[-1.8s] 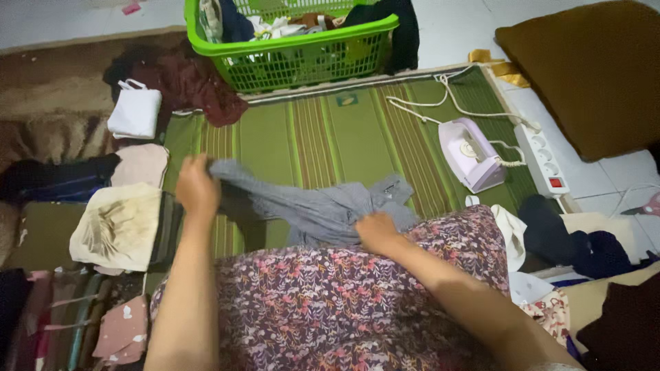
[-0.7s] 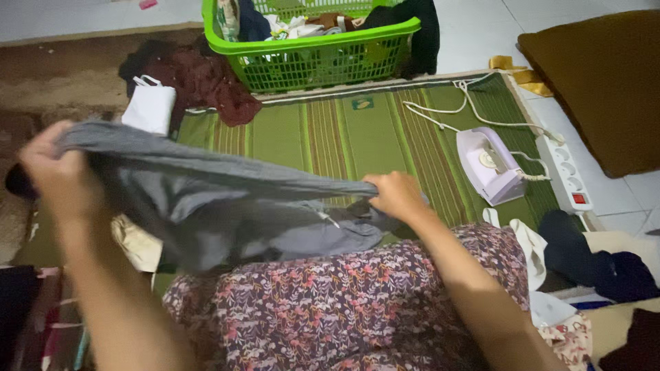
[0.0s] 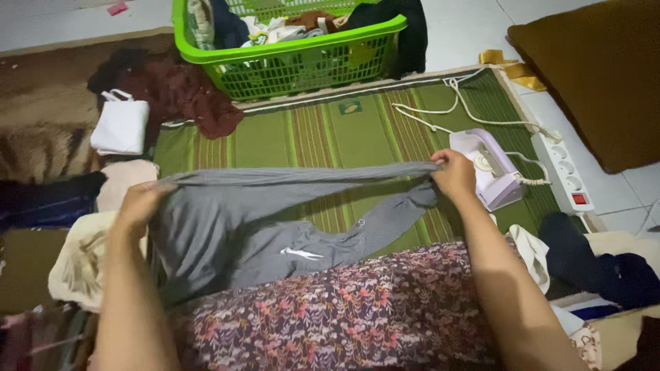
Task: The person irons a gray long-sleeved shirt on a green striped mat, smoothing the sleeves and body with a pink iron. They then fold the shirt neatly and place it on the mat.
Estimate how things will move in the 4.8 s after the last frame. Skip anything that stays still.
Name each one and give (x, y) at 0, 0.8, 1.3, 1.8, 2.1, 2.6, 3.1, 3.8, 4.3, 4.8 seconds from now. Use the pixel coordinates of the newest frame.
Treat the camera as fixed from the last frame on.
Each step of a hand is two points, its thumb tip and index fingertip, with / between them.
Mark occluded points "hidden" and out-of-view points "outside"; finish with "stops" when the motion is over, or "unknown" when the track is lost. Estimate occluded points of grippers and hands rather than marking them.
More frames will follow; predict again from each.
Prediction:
gray long-sleeved shirt: (227, 232) (227, 219) (223, 226) (222, 225) (224, 219) (225, 220) (226, 217) (227, 216) (227, 215) (226, 221)
left hand: (178, 188)/(175, 196) (316, 228)/(318, 207) (304, 283)/(315, 286) (323, 223)/(324, 211) (279, 210)/(280, 196) (280, 199)/(275, 195) (294, 201)/(293, 195) (303, 203)/(303, 198) (288, 184)/(287, 180) (302, 212)/(302, 203)
right hand: (433, 172)/(434, 160) (433, 166)/(429, 161) (442, 160)/(450, 152) (456, 177)/(464, 176) (432, 175)/(445, 177) (456, 161)/(454, 162) (443, 163)/(447, 160) (438, 161)/(441, 159) (468, 138)/(467, 138) (440, 168)/(448, 178)

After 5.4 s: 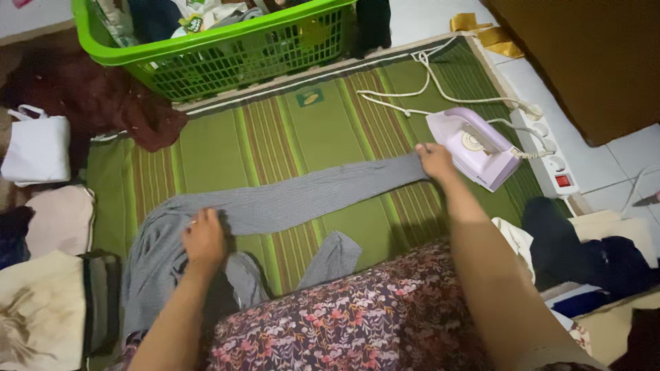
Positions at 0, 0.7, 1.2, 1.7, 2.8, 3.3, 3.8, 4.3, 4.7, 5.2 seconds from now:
gray long-sleeved shirt: (173, 245) (210, 242) (183, 237) (183, 240) (184, 238) (171, 246) (210, 249) (215, 245) (218, 248) (218, 250)
pink corded iron: (474, 146) (474, 146) (474, 146) (469, 143) (382, 164) (352, 178) (313, 190) (271, 200) (252, 202) (270, 212)
left hand: (225, 232)/(214, 215) (204, 240)/(215, 228) (234, 239)/(235, 234) (248, 220)/(246, 206) (239, 189)/(238, 185) (236, 239)/(227, 211) (196, 250)/(197, 250) (200, 242)/(200, 245) (202, 238)/(198, 242) (206, 241)/(202, 239)
right hand: (417, 143)/(424, 145) (425, 147)/(436, 160) (433, 147)/(437, 150) (447, 122)/(475, 109) (355, 167)/(380, 156) (323, 179)/(352, 170) (284, 188)/(306, 177) (242, 203)/(260, 191) (224, 204)/(250, 190) (243, 213)/(271, 204)

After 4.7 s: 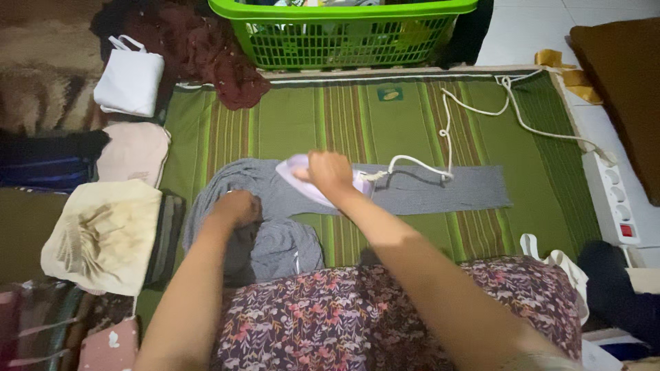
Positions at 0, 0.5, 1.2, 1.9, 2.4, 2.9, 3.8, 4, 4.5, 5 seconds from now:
gray long-sleeved shirt: (266, 218) (268, 221) (263, 215) (269, 207) (239, 185) (343, 151) (308, 179) (300, 192) (322, 186) (317, 196)
pink corded iron: (322, 181) (334, 195) (470, 190) (543, 181) stops
left hand: (254, 206)/(248, 209) (260, 209)/(254, 207) (257, 213)/(244, 192) (274, 180)/(270, 164) (221, 77)/(221, 77) (118, 122)/(132, 122) (107, 146)/(165, 139) (75, 150)/(119, 138) (188, 147)/(214, 145) (176, 151)/(194, 144)
right hand: (292, 177)/(317, 170) (306, 191)/(333, 188) (444, 179)/(472, 182) (472, 160)/(491, 153) (308, 241)/(306, 226) (474, 175)/(468, 166) (319, 194)/(322, 184) (364, 205)/(359, 207) (398, 170)/(405, 147) (391, 172)/(382, 174)

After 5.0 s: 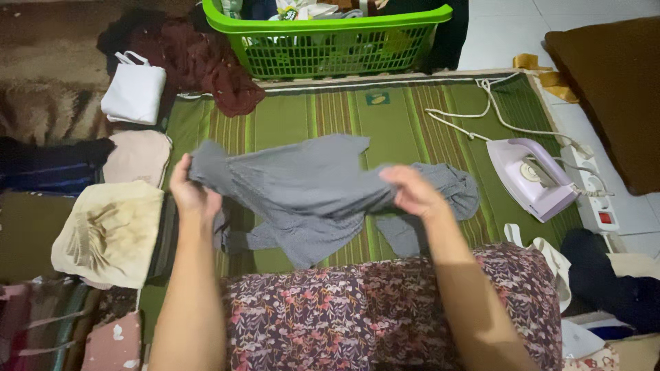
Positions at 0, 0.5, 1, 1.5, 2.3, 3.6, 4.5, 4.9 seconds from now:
gray long-sleeved shirt: (315, 196) (315, 187) (318, 209) (310, 211) (495, 188) (337, 138) (343, 184) (339, 177)
left hand: (184, 156)/(200, 150) (155, 164)/(166, 148) (175, 169)/(184, 157) (188, 171)/(181, 155) (309, 187)/(294, 148) (215, 113)/(216, 100) (289, 241)/(281, 229) (304, 173)/(285, 161)
right hand: (384, 172)/(376, 174) (442, 129)/(425, 129) (349, 245)/(355, 234) (370, 181)/(374, 185) outside (493, 62)/(484, 61) (431, 219)/(444, 209) (406, 190)/(413, 169)

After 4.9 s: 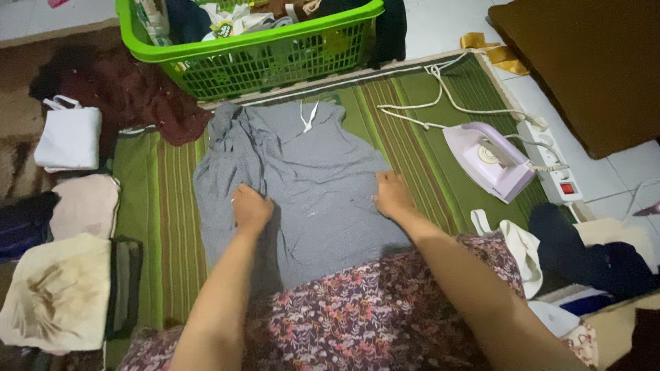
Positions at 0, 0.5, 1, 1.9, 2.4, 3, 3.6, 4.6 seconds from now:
gray long-sleeved shirt: (304, 196) (300, 203) (307, 203) (301, 205) (296, 203) (298, 218) (290, 217) (283, 213)
left hand: (268, 197)/(245, 188) (302, 330)/(326, 314) (256, 240)/(259, 212) (256, 159)/(239, 169) (172, 222)/(186, 203) (184, 231)/(193, 222) (162, 228)/(171, 214) (367, 163)/(375, 156)
right hand: (374, 199)/(378, 176) (376, 198)/(382, 173) (376, 197)/(383, 171) (331, 114)/(329, 114) (393, 131)/(387, 116) (331, 190)/(327, 186) (344, 158)/(348, 159) (373, 186)/(380, 187)

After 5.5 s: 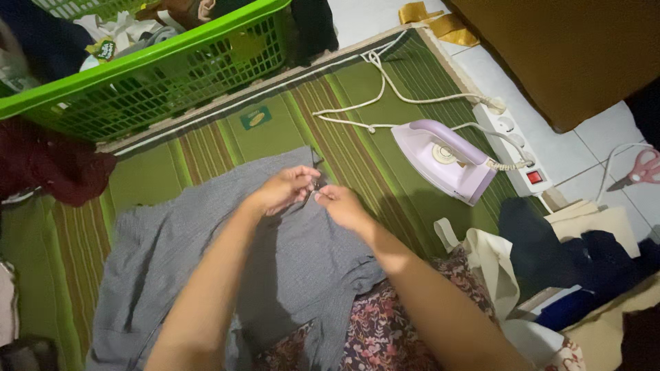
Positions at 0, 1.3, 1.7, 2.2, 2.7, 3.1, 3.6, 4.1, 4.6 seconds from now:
left hand: (310, 178)/(318, 177) (310, 186)/(316, 185) (312, 185)/(317, 184) (313, 184)/(316, 182) (301, 179)/(303, 189) (311, 188)/(306, 195) (307, 188)/(304, 192) (300, 184)/(295, 182) (306, 186)/(308, 178)
right hand: (317, 197)/(317, 198) (315, 192)/(316, 194) (323, 188)/(322, 189) (321, 188)/(318, 190) (319, 184)/(318, 185) (315, 185)/(318, 188) stops

